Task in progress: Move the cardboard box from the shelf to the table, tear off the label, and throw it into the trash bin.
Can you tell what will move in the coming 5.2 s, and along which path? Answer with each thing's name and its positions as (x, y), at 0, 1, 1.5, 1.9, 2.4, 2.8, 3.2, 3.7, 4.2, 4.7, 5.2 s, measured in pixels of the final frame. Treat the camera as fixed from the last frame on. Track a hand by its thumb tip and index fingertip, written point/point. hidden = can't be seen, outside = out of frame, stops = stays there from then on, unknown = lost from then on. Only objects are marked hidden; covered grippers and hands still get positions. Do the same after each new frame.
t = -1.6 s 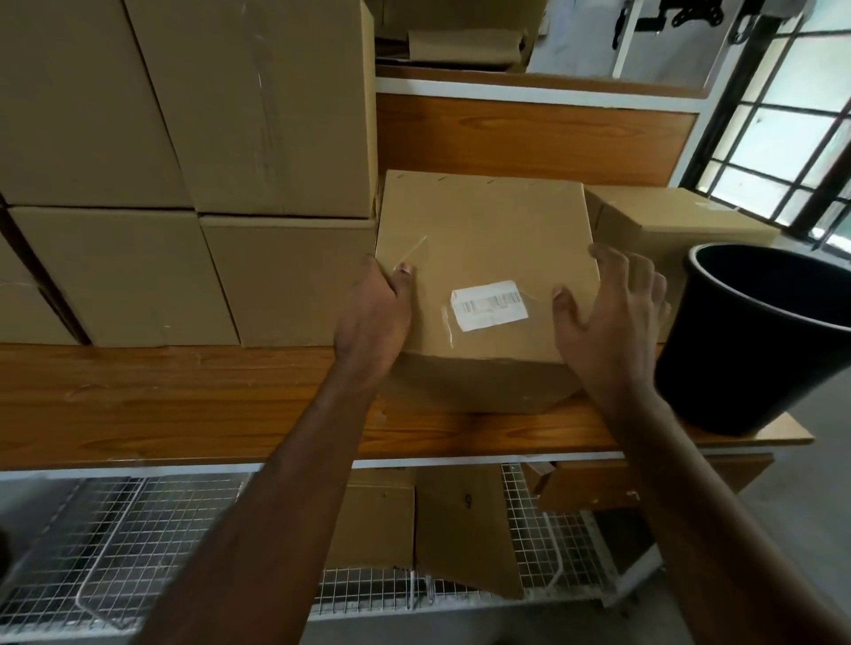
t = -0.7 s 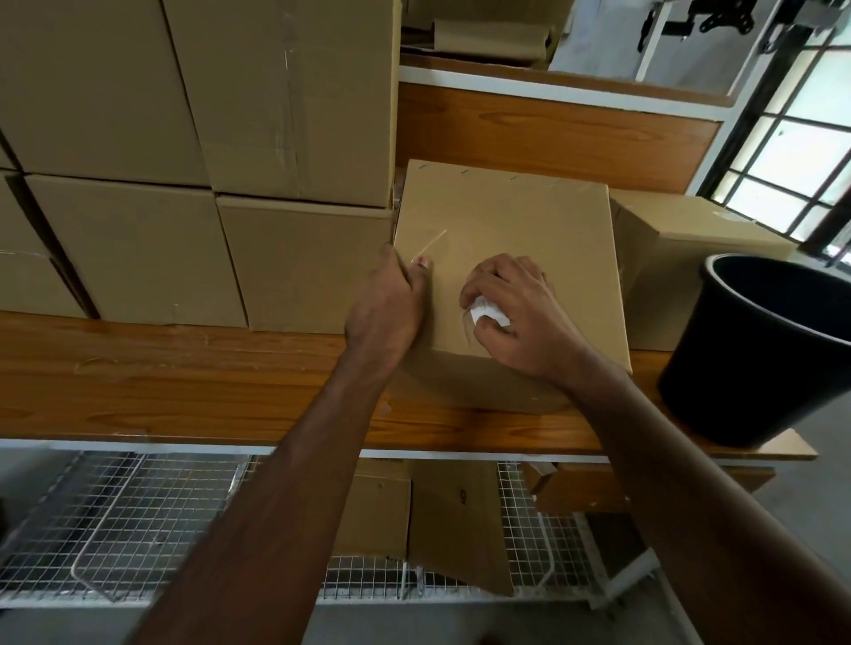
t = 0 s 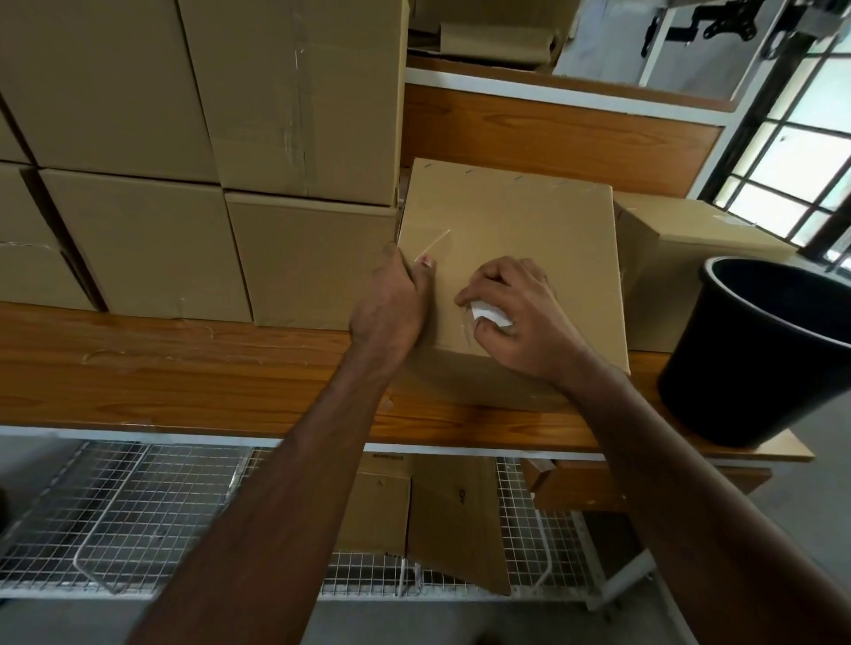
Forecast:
white barcode label: (489, 314) (486, 314) (492, 292) (503, 292) (509, 295) (495, 286) (506, 277) (514, 273) (528, 262) (502, 371) (481, 401)
right hand: (476, 319)/(459, 300) (459, 329)/(479, 306) (477, 325)/(486, 325) (517, 285)/(517, 274) (490, 323)/(498, 280) (510, 296)/(494, 266) (515, 279)/(505, 248) (521, 264)/(512, 240) (543, 248)/(533, 232) (518, 344)/(508, 323) (490, 354)/(480, 343)

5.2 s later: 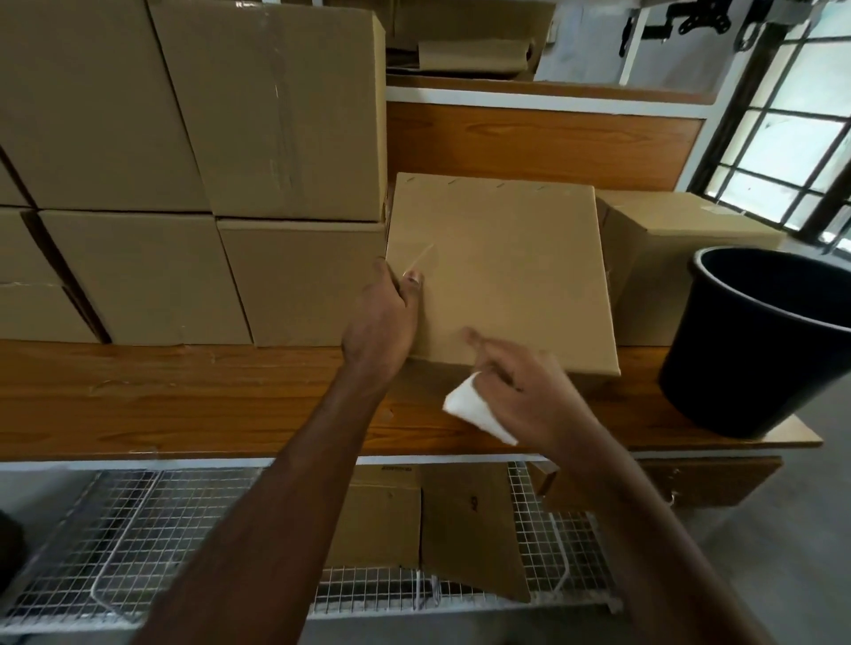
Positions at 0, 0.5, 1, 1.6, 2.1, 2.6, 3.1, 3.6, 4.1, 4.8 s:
brown cardboard box: (499, 282) (499, 283) (503, 285) (502, 323) (502, 332) (501, 321) stops
white barcode label: (475, 408) (501, 381) (500, 418) (504, 449) (521, 439) (607, 310) outside (767, 316) hidden hidden
left hand: (410, 269)/(397, 273) (411, 270)/(397, 278) (419, 288)/(400, 280) (428, 359)/(398, 329) (432, 387)/(403, 351) (542, 289)/(528, 228) (797, 250)/(809, 239) (789, 263)/(787, 258) (795, 254)/(790, 247) (575, 260)/(576, 251)
right hand: (478, 362)/(469, 351) (504, 342)/(492, 312) (505, 392)/(495, 341) (512, 432)/(506, 439) (541, 425)/(530, 418) (664, 302)/(693, 267) outside (844, 290)/(828, 291) (820, 281)/(828, 275) (648, 278)/(645, 268)

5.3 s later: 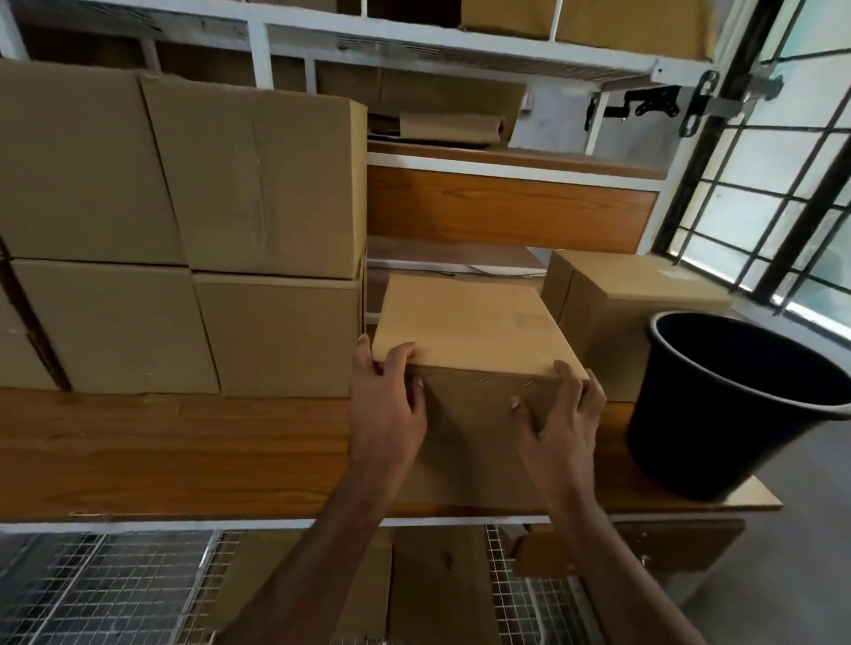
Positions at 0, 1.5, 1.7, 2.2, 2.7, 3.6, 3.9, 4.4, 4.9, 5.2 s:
brown cardboard box: (472, 383) (462, 287) (457, 281) (423, 284) stops
brown cardboard box: (618, 319) (618, 319) (618, 319) (618, 319) (634, 301) (636, 279) (656, 232) (617, 166) (559, 281) (552, 367)
left hand: (422, 381)/(415, 343) (386, 318)/(392, 266) (399, 311)/(395, 265) (553, 295)/(552, 275) (632, 287)/(612, 274) (621, 264)/(608, 238) (634, 217)/(623, 183) (556, 159)/(550, 101) (474, 235)/(468, 173) (464, 322)/(461, 264)
right hand: (514, 401)/(556, 361) (478, 317)/(493, 271) (479, 315)/(493, 269) (590, 289)/(594, 287) (715, 294)/(718, 272) (722, 264)/(720, 260) (748, 222)/(751, 204) (726, 182)/(753, 144) (695, 263)/(740, 214) (686, 351)/(729, 304)

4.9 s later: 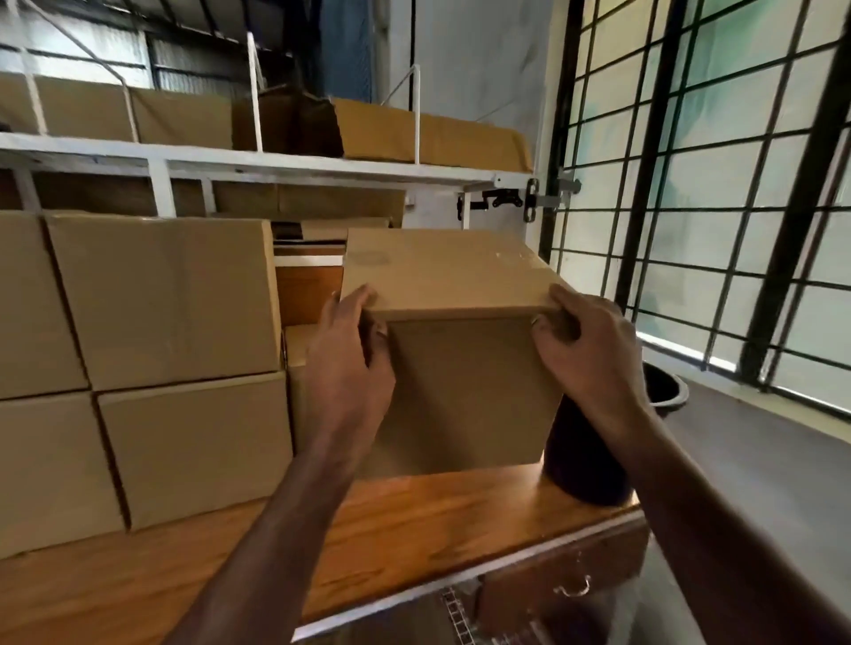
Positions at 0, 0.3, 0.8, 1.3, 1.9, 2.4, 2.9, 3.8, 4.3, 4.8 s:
brown cardboard box: (455, 346) (468, 432) (417, 516) (373, 511) (368, 499) (373, 495) (369, 503) (375, 534) (371, 530) (369, 528)
left hand: (381, 321)/(369, 277) (385, 390)/(375, 345) (335, 490)/(328, 452) (304, 505)/(285, 467) (306, 518)/(254, 468) (290, 572)/(282, 538) (261, 548)/(268, 526) (243, 511)/(242, 493) (281, 593)/(271, 567) (265, 567)/(261, 537)
right hand: (536, 319)/(555, 283) (546, 381)/(564, 343) (483, 488)/(498, 445) (436, 487)/(454, 437) (431, 485)/(463, 422) (438, 512)/(449, 490) (455, 483)/(466, 470) (499, 467)/(463, 479) (489, 525)/(455, 542) (466, 513)/(454, 503)

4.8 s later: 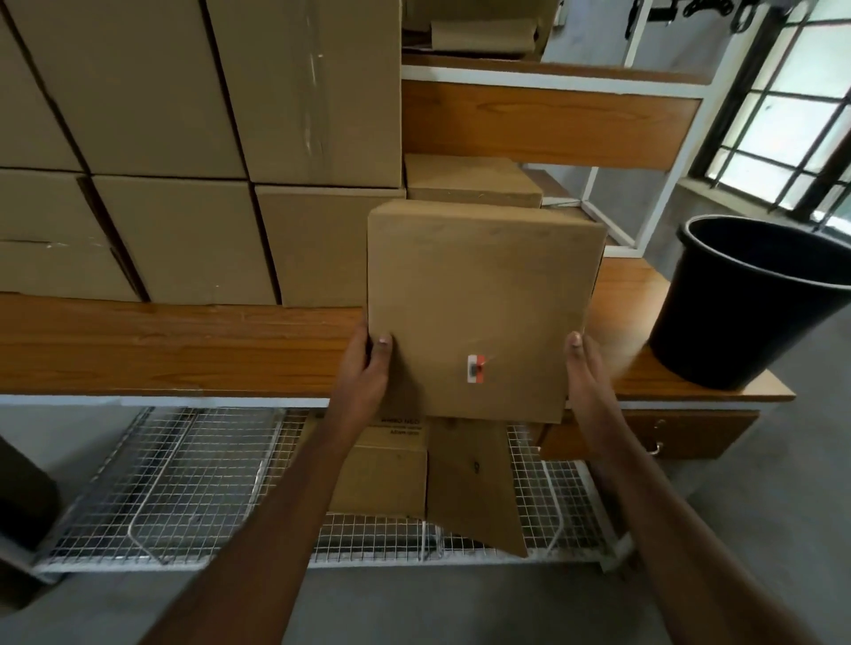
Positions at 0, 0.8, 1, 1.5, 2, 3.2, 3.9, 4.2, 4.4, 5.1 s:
brown cardboard box: (479, 311) (465, 292) stops
small orange and white barcode label: (476, 368) (476, 368) (476, 368) (467, 293) (468, 297) (472, 300) (472, 301) (471, 300) (472, 302) (472, 293)
left hand: (385, 331)/(380, 313) (397, 247)/(357, 214) (394, 246)/(355, 214) (393, 249)/(354, 218) stops
right hand: (570, 328)/(554, 326) (545, 269)/(576, 243) (495, 268)/(499, 245) (479, 265)/(488, 264) (478, 275)/(487, 268) (478, 270)/(474, 275) (476, 284)/(473, 285) (479, 277)/(477, 278) (480, 275)/(479, 276) (479, 292)/(477, 261)

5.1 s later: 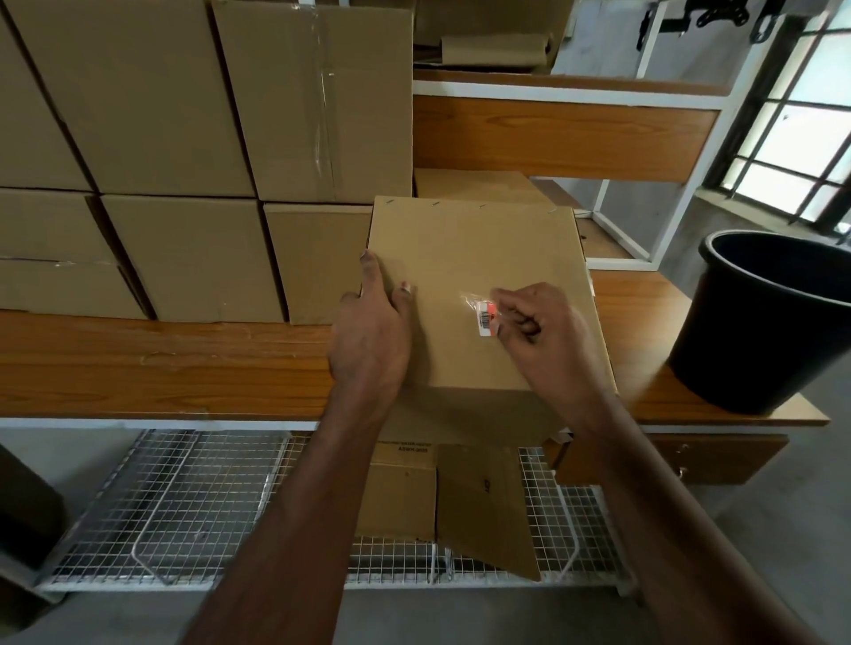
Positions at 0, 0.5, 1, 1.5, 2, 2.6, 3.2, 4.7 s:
small orange and white barcode label: (488, 318) (491, 321) (511, 345) (496, 389) (507, 354) (501, 345) (505, 304) outside
left hand: (404, 275)/(363, 243) (404, 275)/(363, 241) (403, 273)/(363, 241) (402, 274)/(362, 241) (404, 272)/(367, 239) (403, 267)/(372, 238) (417, 234)/(409, 244) (800, 226)/(801, 227)
right hand: (496, 319)/(495, 287) (499, 309)/(496, 305) (511, 319)/(509, 267) (479, 339)/(460, 313) (498, 306)/(482, 280) (490, 304)/(473, 283) (505, 290)/(501, 242) outside

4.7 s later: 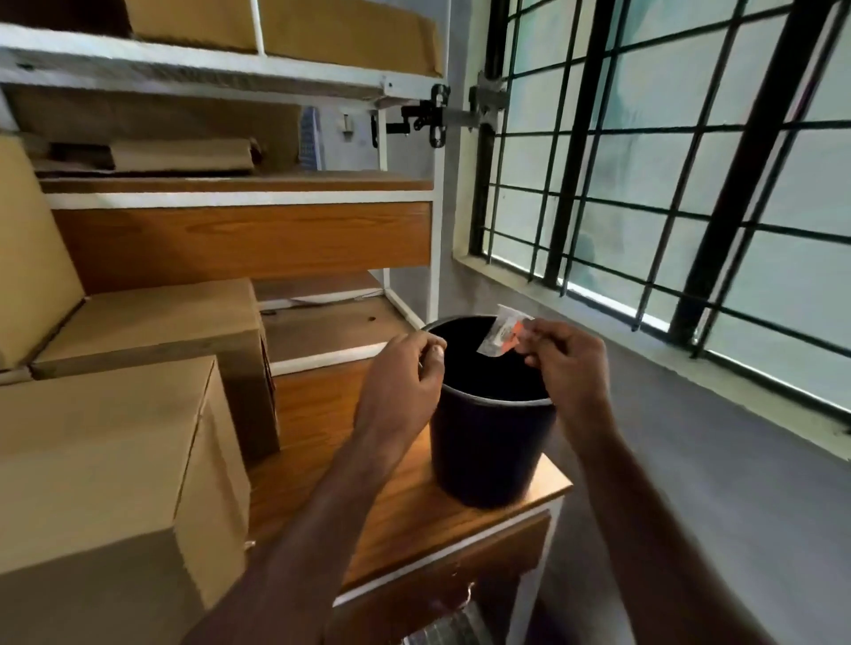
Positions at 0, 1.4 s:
small orange and white barcode label: (507, 334) (534, 383)
left hand: (437, 341)/(445, 337) (479, 336)/(477, 330)
right hand: (531, 337)/(520, 325) (518, 359)/(514, 346)

